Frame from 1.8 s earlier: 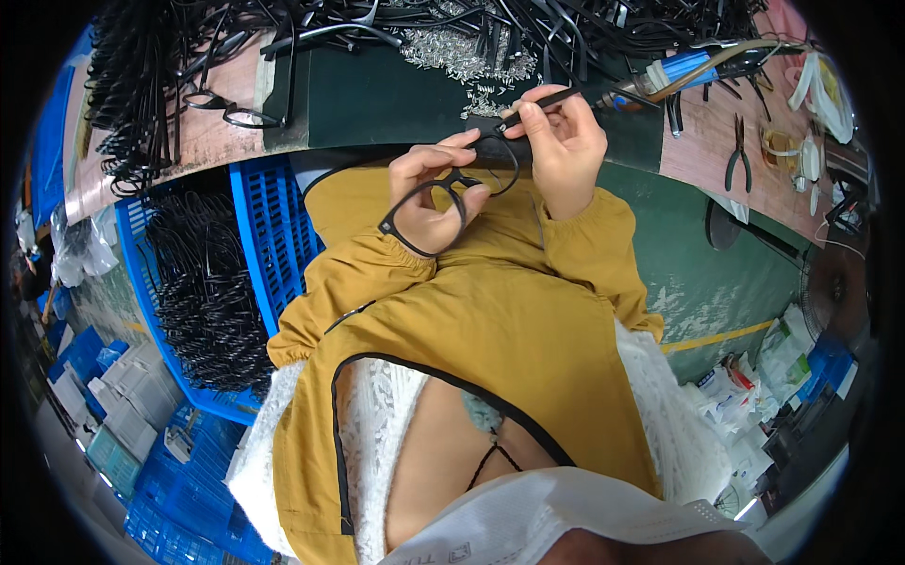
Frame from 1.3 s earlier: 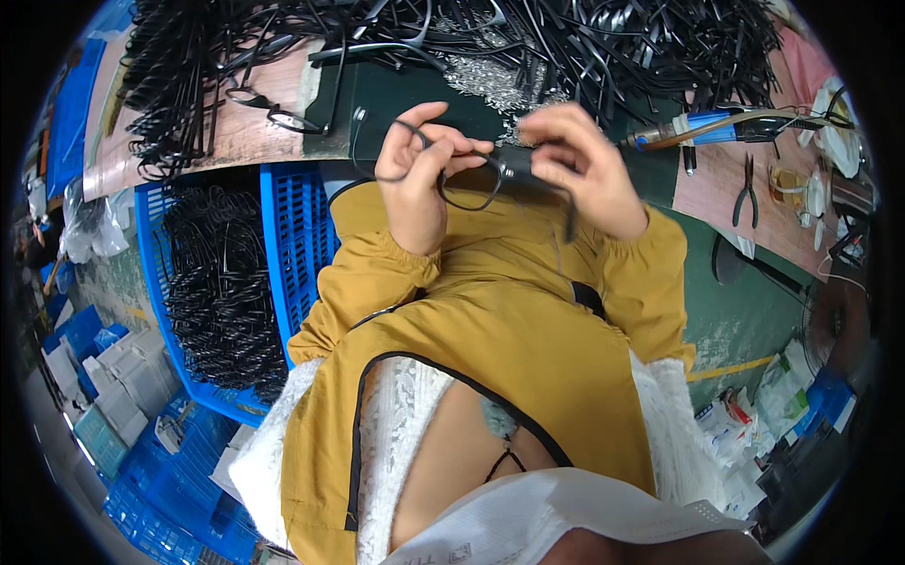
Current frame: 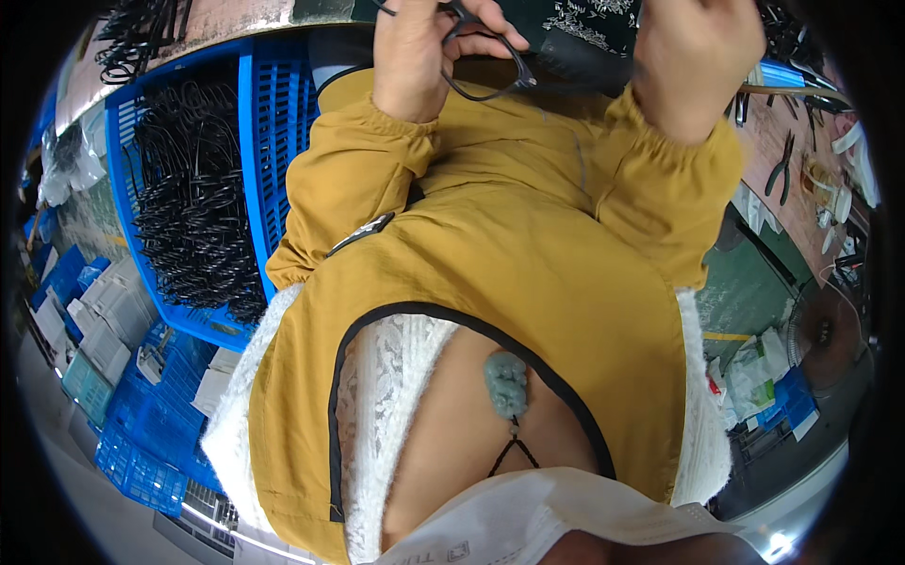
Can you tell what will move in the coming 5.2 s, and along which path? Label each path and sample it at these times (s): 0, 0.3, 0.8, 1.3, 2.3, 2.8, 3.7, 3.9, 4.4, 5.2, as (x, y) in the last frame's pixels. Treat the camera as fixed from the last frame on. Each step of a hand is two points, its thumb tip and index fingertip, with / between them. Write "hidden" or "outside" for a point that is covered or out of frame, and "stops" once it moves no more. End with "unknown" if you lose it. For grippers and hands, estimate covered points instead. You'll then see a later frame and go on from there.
blue and black electric screwdriver: (781, 75) (781, 75) (781, 75) (781, 75) (762, 49) (762, 93) (773, 59) (756, 63) (770, 69) (754, 81)
black eyeglass frame: (460, 20) (555, 63) (558, 129) (561, 129) (528, 80) (565, 143) (555, 24) (550, 117) (541, 119) (517, 90)
black eyeglass temple arm: hidden (605, 78) (543, 168) (544, 166) (420, 182) (425, 143) (672, 156) (655, 141) (647, 142) (639, 115)
black eyeglass temple arm: hidden hidden (689, 75) (675, 63) outside (537, 4) outside (580, 251) (569, 256) (582, 199)
left hand: outside outside/(582, 24) (583, 102)/(613, 119) (591, 101)/(615, 113) (538, 31)/(571, 34) (592, 91)/(602, 101) (573, 36)/(597, 25) (565, 107)/(602, 95) (562, 109)/(586, 95) (524, 84)/(541, 66)
right hand: outside (640, 8)/outside (662, 65)/(669, 57) (627, 59)/(629, 52) (798, 44)/(769, 4) (751, 68)/(759, 44) (761, 26)/(754, 19) (750, 48)/(743, 34) (743, 46)/(742, 21) (747, 70)/(741, 41)

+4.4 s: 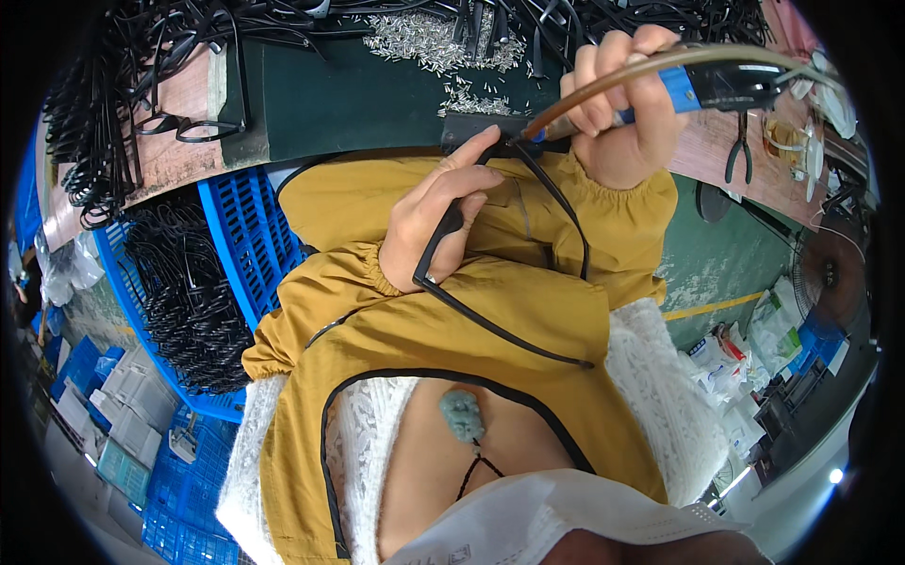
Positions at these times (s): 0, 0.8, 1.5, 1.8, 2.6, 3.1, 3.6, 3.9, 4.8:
blue and black electric screwdriver: (670, 92) (657, 107) (718, 79) stops
black eyeglass frame: (454, 212) (423, 194) hidden hidden hidden hidden hidden hidden hidden
black eyeglass temple arm: (563, 201) (543, 183) hidden hidden hidden hidden hidden hidden hidden
black eyeglass temple arm: (502, 332) (504, 280) hidden hidden hidden hidden hidden hidden hidden
black eyeglass frame: hidden hidden hidden hidden outside (376, 162) (382, 157) (372, 142) (443, 200)
black eyeglass temple arm: hidden hidden hidden hidden hidden hidden hidden (771, 200) (571, 116)
left hand: (475, 192)/(490, 177) (431, 183)/(435, 168) (197, 64)/(202, 67) unknown
right hand: (632, 75)/(627, 41) (645, 100)/(636, 62) (662, 34)/(671, 25) (661, 46)/(668, 24) (685, 53)/(687, 34) (660, 50)/(669, 46) outside (761, 161)/(766, 168) (498, 112)/(500, 105)

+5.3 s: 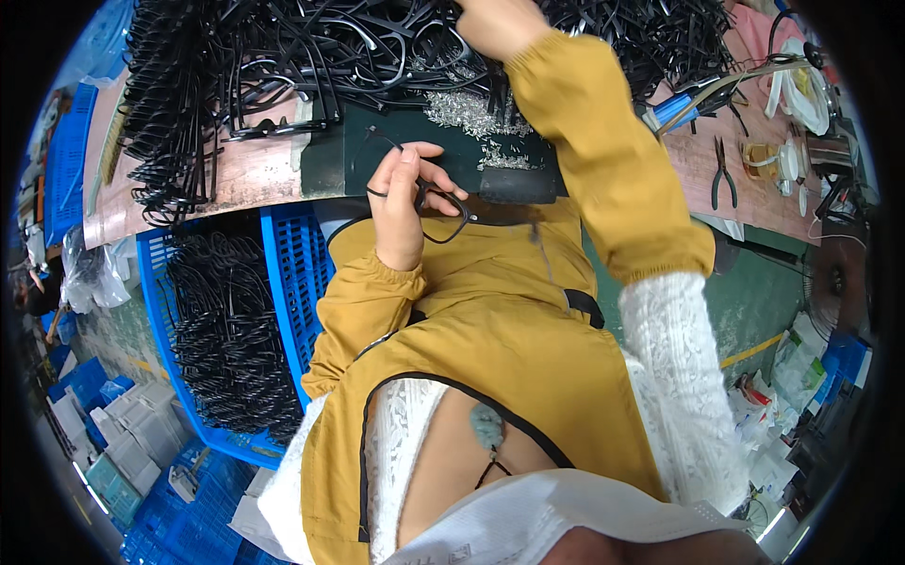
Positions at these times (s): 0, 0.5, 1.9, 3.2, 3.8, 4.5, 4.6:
blue and black electric screwdriver: (674, 110) (674, 110) (674, 110) (655, 107) (629, 158) (653, 128) (658, 130)
black eyeglass frame: (419, 185) (476, 226) (502, 242) (514, 258) (511, 257) (476, 206) (466, 184)
black eyeglass temple arm: (522, 221) (465, 279) (508, 234) (493, 263) (487, 262) (477, 209) (461, 172)
black eyeglass temple arm: hidden (620, 154) (521, 153) (464, 158) (456, 158) (412, 109) (382, 103)
left hand: (405, 150)/(435, 149) (473, 184)/(512, 211) (507, 202)/(534, 201) (521, 212)/(531, 213) (520, 215)/(529, 217) (457, 188)/(495, 162) (479, 196)/(480, 149)
right hand: outside (571, 155)/(565, 145) (565, 169)/(565, 159) (640, 98)/(648, 96) (589, 142)/(612, 130) (632, 107)/(636, 109) (638, 107)/(639, 113)

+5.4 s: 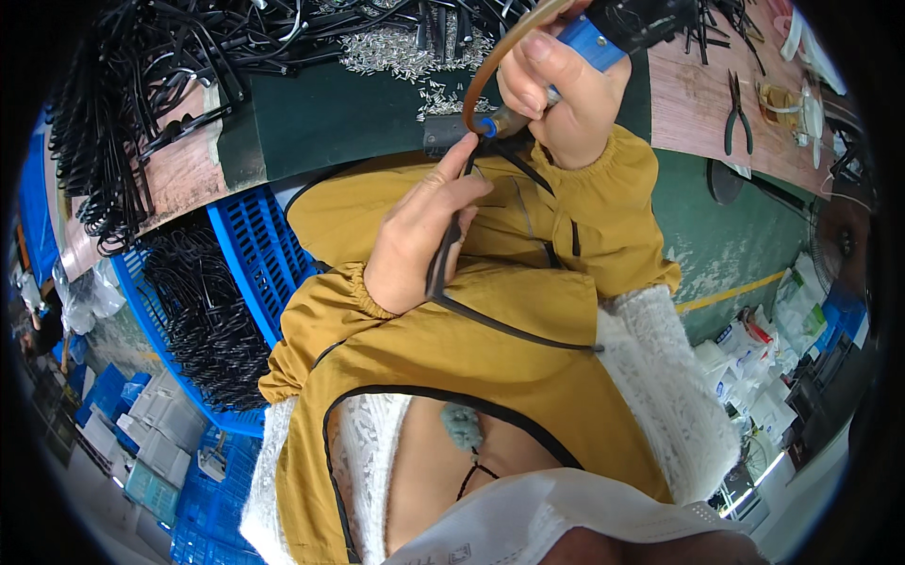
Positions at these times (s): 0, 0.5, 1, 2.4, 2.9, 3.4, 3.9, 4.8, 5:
blue and black electric screwdriver: (590, 45) (604, 43) (641, 61) (695, 51) stops
black eyeglass temple arm: (523, 167) (521, 165) (546, 188) hidden hidden hidden hidden hidden hidden
black eyeglass frame: hidden hidden hidden hidden hidden (392, 157) (428, 200) (365, 163) (407, 180)
black eyeglass temple arm: hidden hidden hidden hidden hidden (592, 85) (527, 92) (473, 212) (461, 238)
right hand: (534, 14)/outside (553, 6)/outside (597, 45)/(593, 34) (650, 9)/outside (832, 171)/(829, 154) (516, 101)/(517, 91) (476, 105)/(477, 97) (363, 26)/(361, 11) (495, 91)/(489, 83)

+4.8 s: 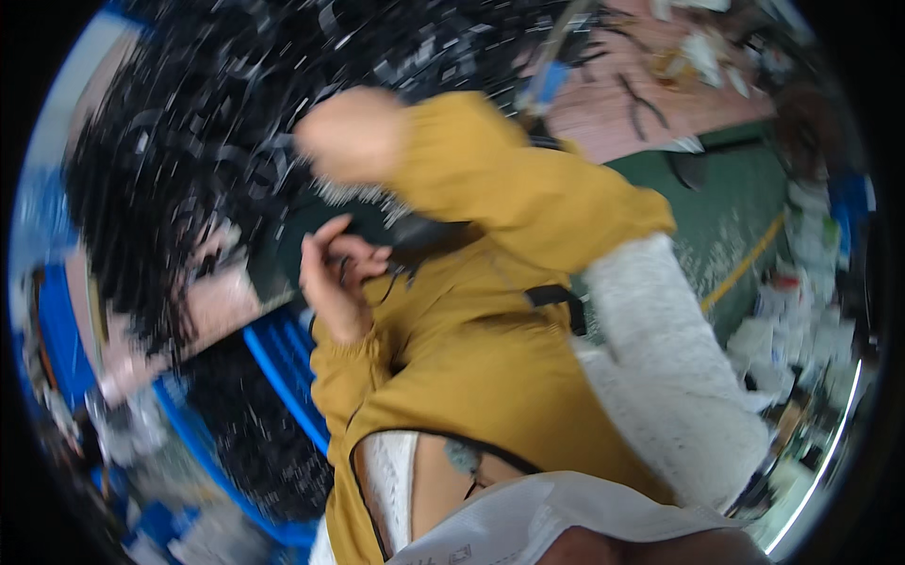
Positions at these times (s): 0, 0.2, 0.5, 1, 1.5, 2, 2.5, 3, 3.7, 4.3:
blue and black electric screwdriver: (552, 81) (552, 81) (552, 81) (552, 81) (539, 88) (473, 93) (467, 157) (480, 110) (457, 136) (456, 129)
black eyeglass frame: (361, 264) (393, 268) (439, 277) (435, 276) (392, 257) (458, 288) (449, 287) (423, 276) (415, 293) (413, 292)
black eyeglass temple arm: (448, 278) (446, 300) (444, 332) (436, 317) (411, 385) (383, 359) (373, 355) (377, 389) (462, 230) (482, 245)
black eyeglass temple arm: hidden (447, 157) (464, 172) (423, 179) (339, 185) (379, 208) (369, 215) (339, 199) (483, 358) (477, 360)
left hand: (304, 242)/(346, 224) (366, 237)/(417, 240) (436, 251)/(462, 238) (428, 246)/(455, 232) (374, 220)/(397, 198) (441, 243)/(461, 236) (439, 245)/(458, 238) (396, 242)/(438, 226) (426, 265)/(433, 253) (425, 265)/(426, 257)
right hand: (331, 165)/(326, 153) (431, 184)/(425, 180) (439, 202)/(433, 196) (431, 205)/(425, 196) (533, 54)/(511, 49) (491, 53)/(454, 53) (464, 143)/(456, 135) (495, 80)/(466, 85) (476, 117)/(437, 117) (465, 103)/(448, 130)

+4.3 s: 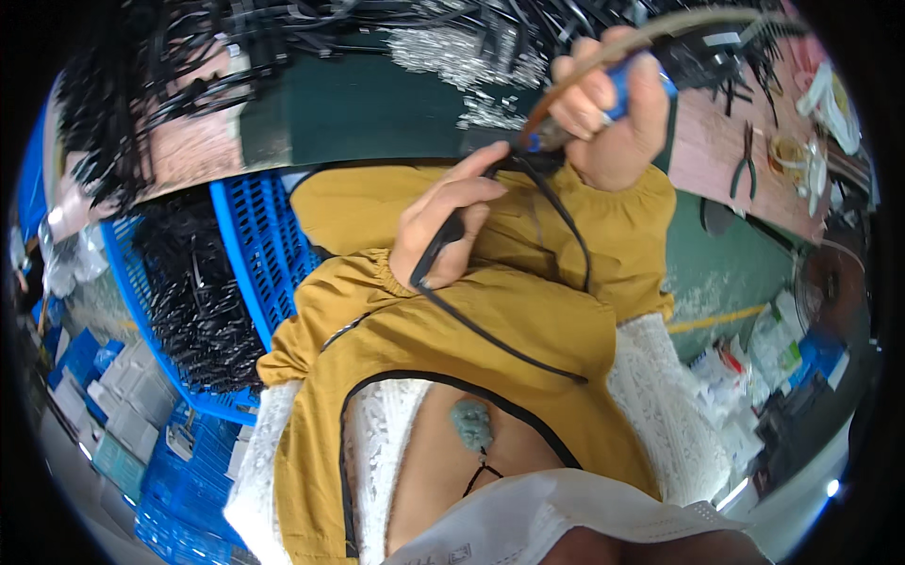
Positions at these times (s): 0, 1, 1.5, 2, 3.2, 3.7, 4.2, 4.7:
blue and black electric screwdriver: (636, 83) (718, 106) stops
black eyeglass frame: hidden hidden outside outside (379, 145) hidden hidden hidden
black eyeglass temple arm: hidden hidden hidden hidden (565, 144) (550, 116) (532, 102) (540, 92)
left hand: (482, 201)/(489, 192) outside outside outside (322, 96)/(341, 52) (364, 61)/(369, 34) (391, 87)/(394, 47) (199, 62)/(203, 1)
right hand: (657, 62)/(613, 72) (647, 21)/outside (736, 53)/(733, 44) (791, 153)/(774, 138) (527, 140)/(531, 143) (525, 134)/(519, 130) (507, 124)/(510, 121) (509, 119)/(513, 111)

